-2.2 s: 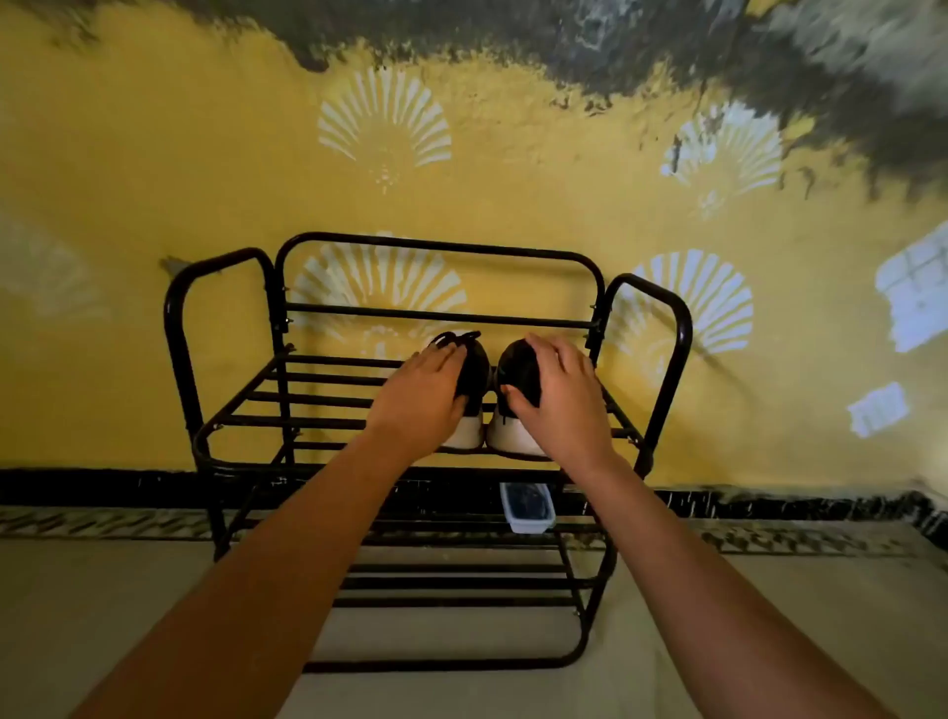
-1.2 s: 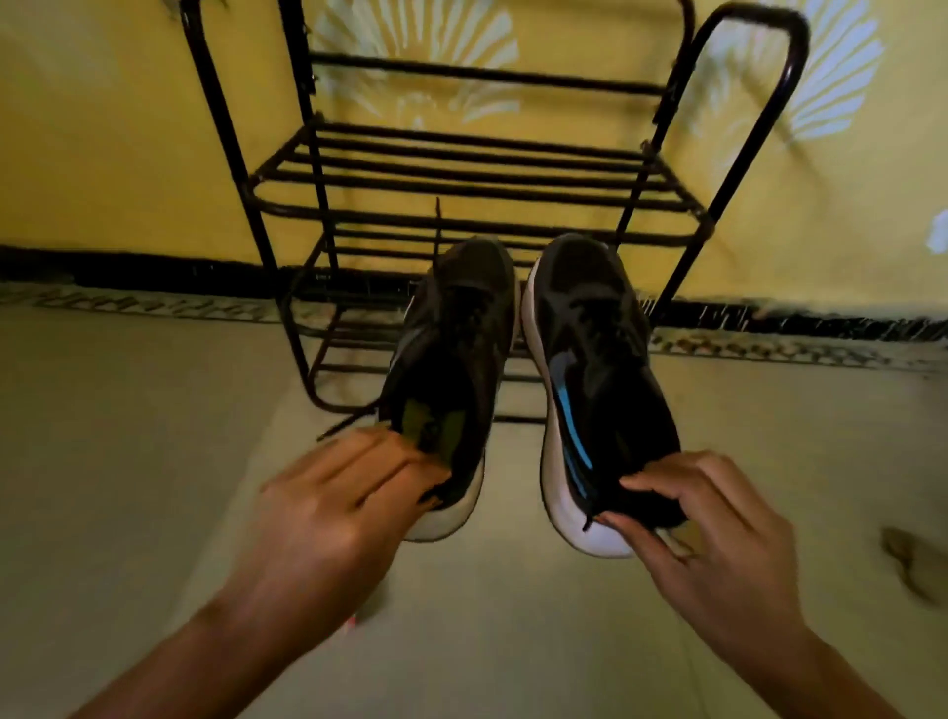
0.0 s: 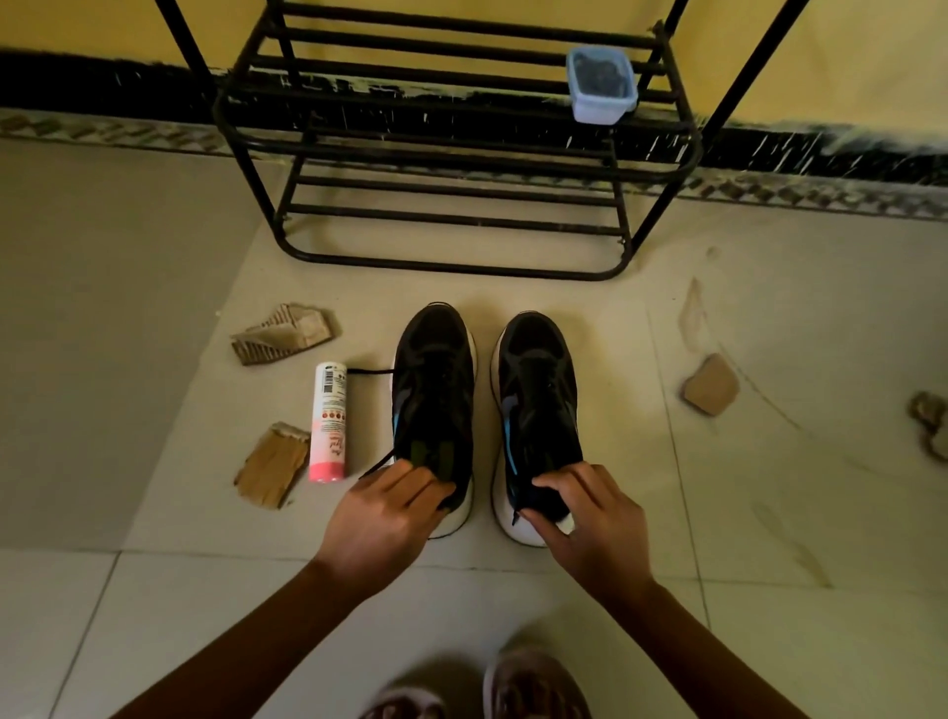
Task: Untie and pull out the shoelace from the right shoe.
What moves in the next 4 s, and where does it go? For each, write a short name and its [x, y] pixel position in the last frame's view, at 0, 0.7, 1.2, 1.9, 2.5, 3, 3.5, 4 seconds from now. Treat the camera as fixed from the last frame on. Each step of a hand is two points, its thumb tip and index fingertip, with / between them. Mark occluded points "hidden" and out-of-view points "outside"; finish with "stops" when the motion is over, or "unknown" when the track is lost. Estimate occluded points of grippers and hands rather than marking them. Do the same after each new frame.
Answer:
black shoelace: [536, 388] [545, 389] [545, 401] [550, 402] [556, 398] [571, 397] [577, 405] [601, 397]
left hand: [451, 504]/[447, 492] [529, 387]/[537, 381] [533, 400]/[533, 393] [524, 427]/[533, 383] [529, 423]/[535, 379] [515, 425]/[527, 402] [522, 427]/[518, 411] [516, 428]/[515, 421]
right hand: [524, 506]/[539, 481] [603, 401]/[604, 381] [569, 415]/[564, 397] [565, 405]/[555, 408] [562, 398]/[578, 386] [599, 380]/[616, 373] [590, 384]/[584, 393] [603, 406]/[601, 393]

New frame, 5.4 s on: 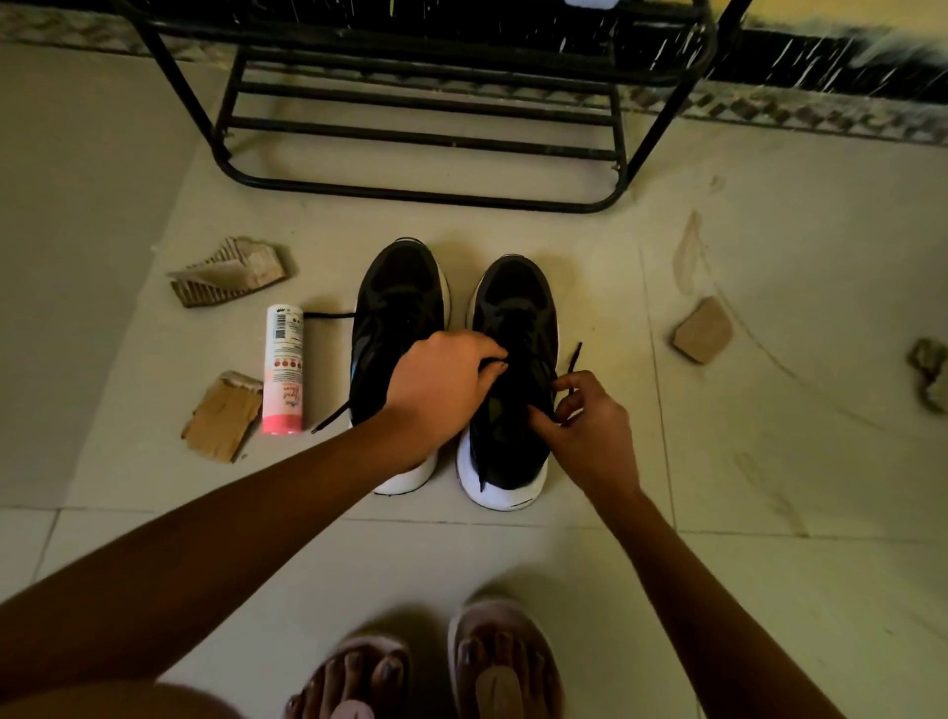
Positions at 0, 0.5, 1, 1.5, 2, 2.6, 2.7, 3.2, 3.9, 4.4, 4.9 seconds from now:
black sneaker with white sole: [511, 381] [508, 383] [509, 390] [510, 391] [511, 393] [513, 389] [514, 388] [523, 387] [526, 386] [526, 387] [534, 397]
black shoelace: [518, 360] [515, 357] [517, 355] [519, 352] [510, 342] [502, 331] [497, 326] [495, 295] [541, 354] [544, 354] [555, 362]
left hand: [504, 350]/[512, 337] [508, 344]/[497, 347] [523, 338]/[501, 324] [517, 357]/[504, 342] [492, 329]/[500, 329] [494, 324]/[503, 331] [486, 320]/[497, 319] [468, 266]/[470, 296] [513, 411]/[496, 394] [502, 417]/[500, 406] [504, 420]/[512, 400]
right hand: [521, 406]/[548, 389] [537, 403]/[546, 387] [539, 405]/[548, 391] [538, 406]/[548, 394] [540, 407]/[550, 393] [542, 403]/[554, 392] [543, 403]/[557, 394] [552, 403]/[567, 393] [555, 351]/[554, 335] [563, 343]/[582, 326] [561, 367]/[557, 340]

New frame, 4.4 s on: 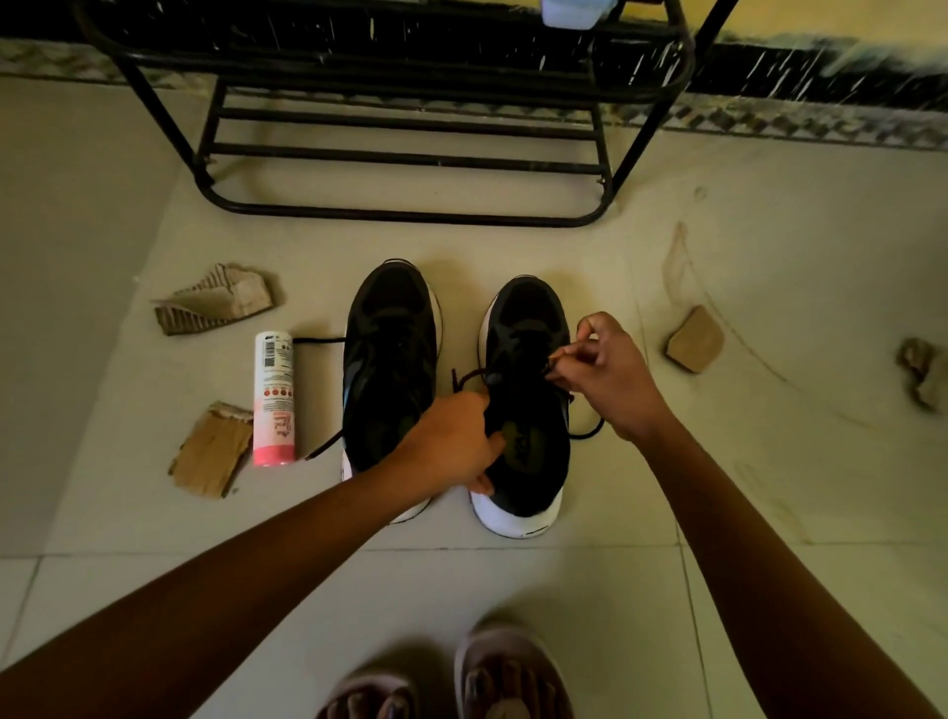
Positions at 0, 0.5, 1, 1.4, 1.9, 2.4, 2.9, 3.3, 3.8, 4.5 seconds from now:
black shoelace: [539, 372] [551, 380] [608, 368] [605, 366] [544, 368] [531, 363] [490, 347] [467, 285] [534, 348] [534, 358]
left hand: [500, 438]/[497, 426] [502, 441]/[509, 420] [499, 443]/[502, 419] [488, 435]/[485, 419] [516, 367]/[508, 367] [501, 338]/[496, 323] [476, 291]/[493, 288] [401, 189]/[401, 160] [519, 430]/[490, 406] [504, 428]/[489, 420]
right hand: [558, 360]/[576, 343] [556, 384]/[551, 357] [647, 315]/[639, 334] [658, 382]/[654, 342] [538, 434]/[558, 412] [544, 426]/[559, 410] [544, 421]/[560, 408] [547, 423]/[565, 410] [557, 349]/[548, 336] [543, 364]/[551, 351]

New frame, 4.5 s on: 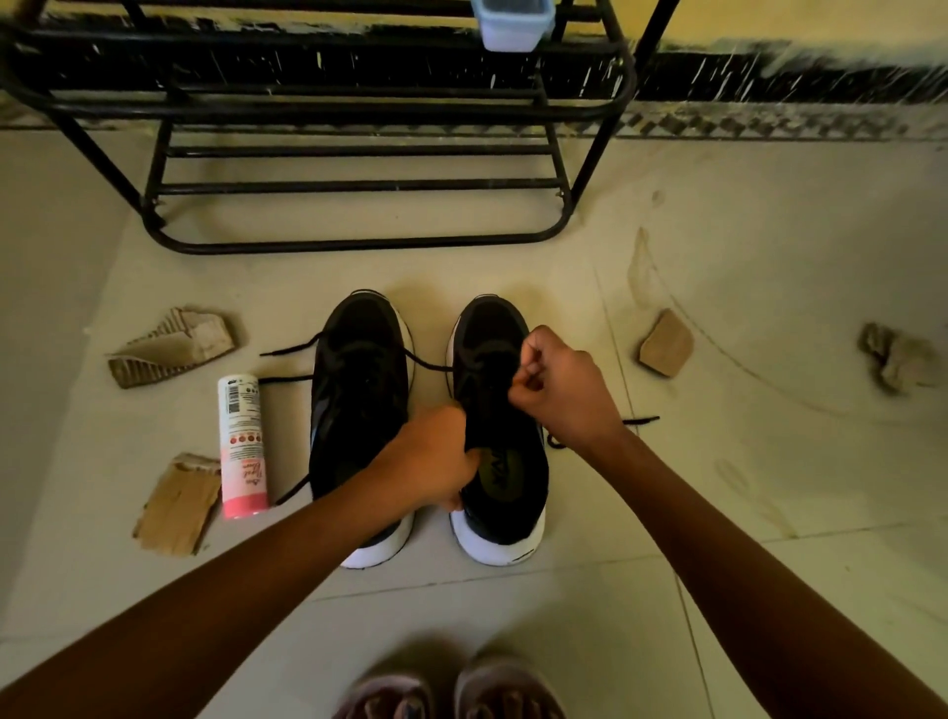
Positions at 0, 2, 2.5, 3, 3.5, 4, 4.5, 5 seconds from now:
black shoelace: [507, 379] [580, 345] [519, 378] [511, 377] [496, 382] [458, 347] [503, 385] [498, 378]
left hand: [482, 454]/[467, 446] [457, 441]/[457, 434] [477, 375]/[473, 373] [476, 368]/[469, 367] [471, 381]/[465, 349] [409, 292]/[423, 286] [422, 388]/[426, 332] [483, 457]/[460, 451]
right hand: [516, 385]/[522, 372] [637, 296]/[678, 306] [501, 451]/[524, 416] [518, 445]/[521, 422] [520, 445]/[517, 425] [519, 443]/[517, 426] [496, 428]/[515, 422] [502, 383]/[503, 362]

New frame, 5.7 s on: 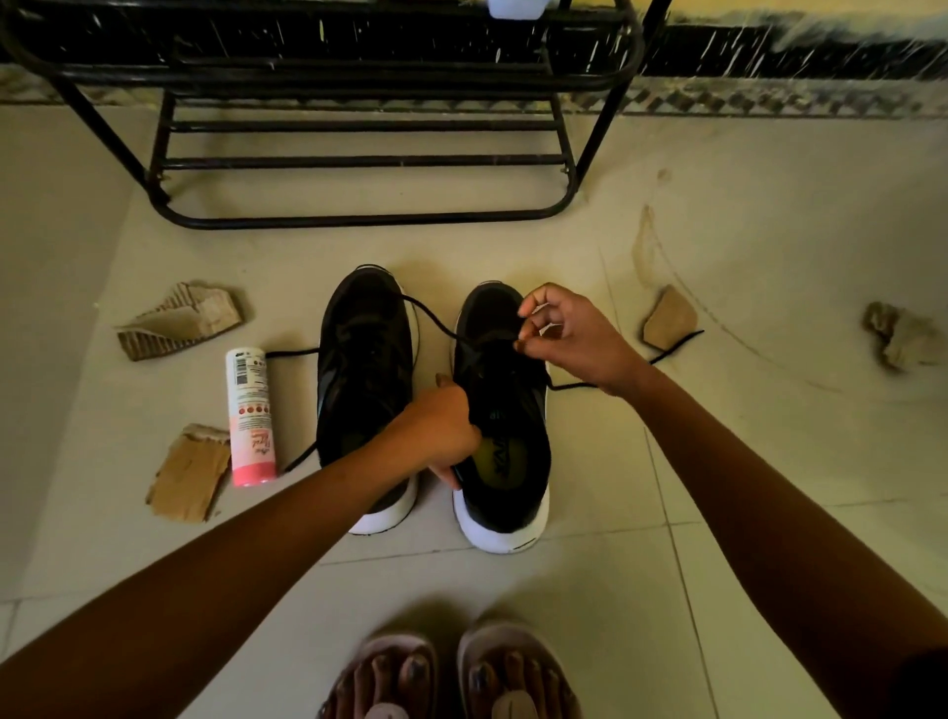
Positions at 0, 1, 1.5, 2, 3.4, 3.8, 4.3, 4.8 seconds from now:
black shoelace: [511, 347] [570, 339] [595, 325] [579, 346] [526, 359] [522, 351] [506, 338] [471, 304]
left hand: [471, 433]/[447, 397] [467, 426]/[453, 392] [466, 426]/[453, 403] [493, 414]/[466, 403] [471, 358]/[469, 356] [469, 322]/[472, 328] [480, 297]/[480, 324] [449, 249]/[469, 277]
right hand: [522, 346]/[522, 322] [596, 274]/[595, 313] [671, 271]/[665, 289] [623, 368]/[612, 327] [509, 415]/[508, 383] [509, 415]/[505, 385] stops

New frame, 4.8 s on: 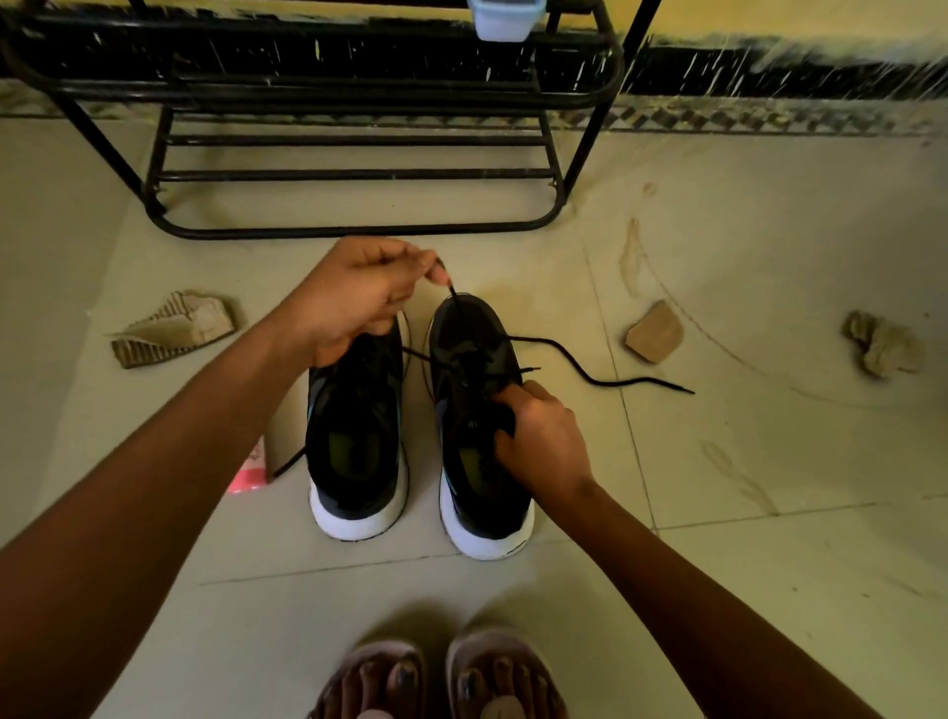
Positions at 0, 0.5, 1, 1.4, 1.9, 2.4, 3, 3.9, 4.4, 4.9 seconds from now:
black shoelace: [458, 311] [425, 291] [478, 357] [480, 351] [487, 347] [514, 338] [558, 338] [519, 350] [512, 347] [567, 344]
left hand: [437, 258]/[456, 285] [350, 175]/[357, 202] [471, 384]/[432, 388] [477, 441]/[447, 352] [462, 467]/[448, 360] [464, 470]/[452, 363] [472, 461]/[453, 367] [459, 447]/[450, 382] [468, 450]/[452, 370] [478, 442]/[453, 361]
right hand: [497, 418]/[492, 396] [497, 422]/[492, 397] [493, 402]/[495, 387] [489, 352]/[487, 338] [498, 353]/[493, 331] [525, 321]/[525, 318] [647, 263]/[618, 303] [536, 368]/[518, 353] [498, 356]/[502, 352] [582, 316]/[586, 320]

